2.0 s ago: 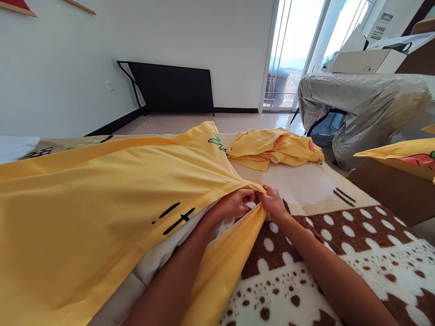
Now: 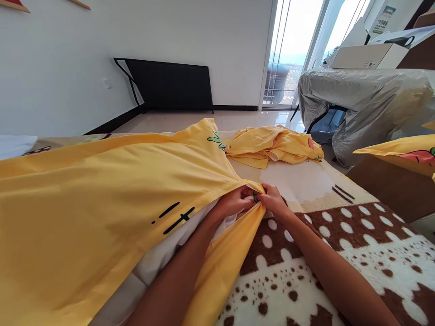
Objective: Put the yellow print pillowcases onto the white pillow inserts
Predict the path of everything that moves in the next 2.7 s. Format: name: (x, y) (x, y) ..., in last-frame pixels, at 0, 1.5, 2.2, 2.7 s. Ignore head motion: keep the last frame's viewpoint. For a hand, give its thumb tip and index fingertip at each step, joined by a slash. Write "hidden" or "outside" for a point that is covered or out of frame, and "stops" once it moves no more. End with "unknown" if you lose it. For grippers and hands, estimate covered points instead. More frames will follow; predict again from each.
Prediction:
left hand: (250, 201)/(256, 196) (251, 195)/(245, 192) (250, 193)/(241, 192) (248, 192)/(242, 190)
right hand: (259, 197)/(257, 196) (250, 192)/(250, 194) (248, 195)/(246, 197) (247, 197)/(252, 203)

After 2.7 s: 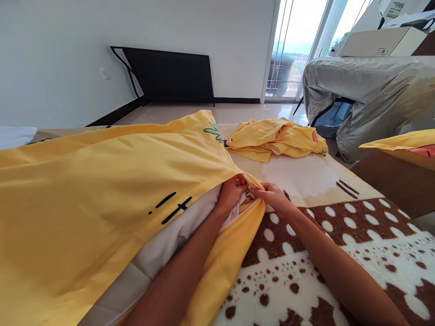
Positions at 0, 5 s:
yellow print pillowcase: (121, 208) (166, 252)
white pillow insert: (150, 255) (174, 185)
right hand: (249, 190)/(254, 197) (285, 194)/(286, 198)

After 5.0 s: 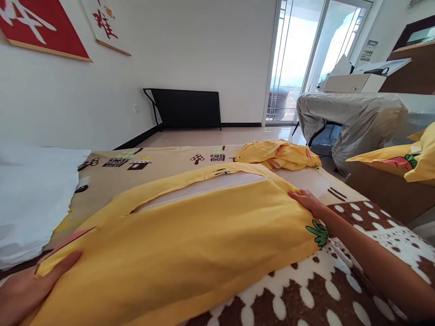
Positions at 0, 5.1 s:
yellow print pillowcase: (194, 240) (214, 222)
white pillow insert: (200, 188) (218, 178)
right hand: (284, 195)/(286, 200) (316, 208)/(316, 215)

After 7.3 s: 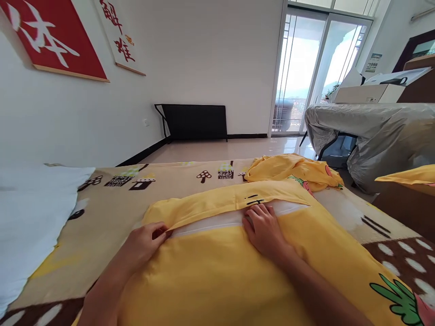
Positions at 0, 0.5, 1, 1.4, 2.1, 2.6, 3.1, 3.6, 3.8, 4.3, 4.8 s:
yellow print pillowcase: (238, 258) (237, 275) stops
white pillow insert: (228, 219) (241, 216) (243, 224) (245, 222) (244, 223) (244, 223) (245, 223) (245, 222) (245, 222) (247, 220) (257, 214)
left hand: (173, 231)/(168, 239) (168, 236)/(167, 245) (172, 235)/(164, 246) (171, 230)/(163, 242) (166, 234)/(168, 231) (167, 239)/(170, 236) (166, 240)/(160, 244) (164, 241)/(158, 241) (161, 240)/(155, 241) (151, 241)/(146, 241) (158, 239)/(147, 244)
right hand: (247, 218)/(245, 221) (179, 255)/(178, 257) (174, 245)/(176, 244) (171, 242)/(174, 246) (174, 237)/(172, 240) (172, 238)/(167, 240) (173, 239)/(169, 240) (173, 239)/(171, 243) (175, 238)/(173, 242) (184, 232)/(182, 240) (203, 223)/(200, 232)

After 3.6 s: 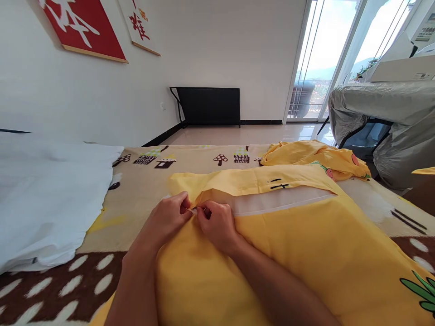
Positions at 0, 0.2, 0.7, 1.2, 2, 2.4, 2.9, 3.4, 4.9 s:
yellow print pillowcase: (258, 246) (258, 246) (259, 246) (258, 246) (258, 245) (257, 246) (256, 247) (251, 243) (262, 234)
white pillow insert: (265, 202) (265, 202) (267, 200) (278, 196) (285, 196) (286, 196) (295, 194) (297, 194) hidden
left hand: (190, 211)/(185, 211) (188, 211)/(183, 211) (179, 210)/(175, 210) (185, 209)/(176, 213) (218, 203)/(223, 208) (216, 202)/(220, 208) (217, 202)/(221, 209) (211, 202)/(216, 210) (213, 204)/(218, 212)
right hand: (198, 210)/(196, 214) (200, 210)/(198, 214) (208, 206)/(206, 212) (226, 199)/(223, 207) (228, 199)/(226, 207) (228, 199)/(226, 207) (244, 194)/(244, 200) (246, 193)/(244, 199) (318, 190)/(315, 194)

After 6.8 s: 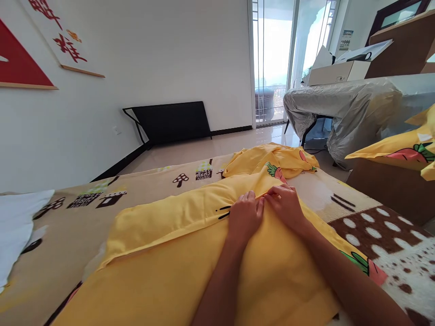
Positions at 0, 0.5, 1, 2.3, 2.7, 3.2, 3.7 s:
left hand: (261, 199)/(256, 203) (261, 201)/(258, 204) (260, 202)/(258, 206) (253, 220)/(261, 210) (248, 224)/(250, 212) (138, 252)/(140, 239) (87, 286)/(85, 304)
right hand: (267, 195)/(267, 199) (277, 190)/(278, 192) (278, 194)/(278, 196) (237, 227)/(227, 222) (253, 208)/(248, 196) (283, 197)/(278, 193) (285, 197)/(289, 201)

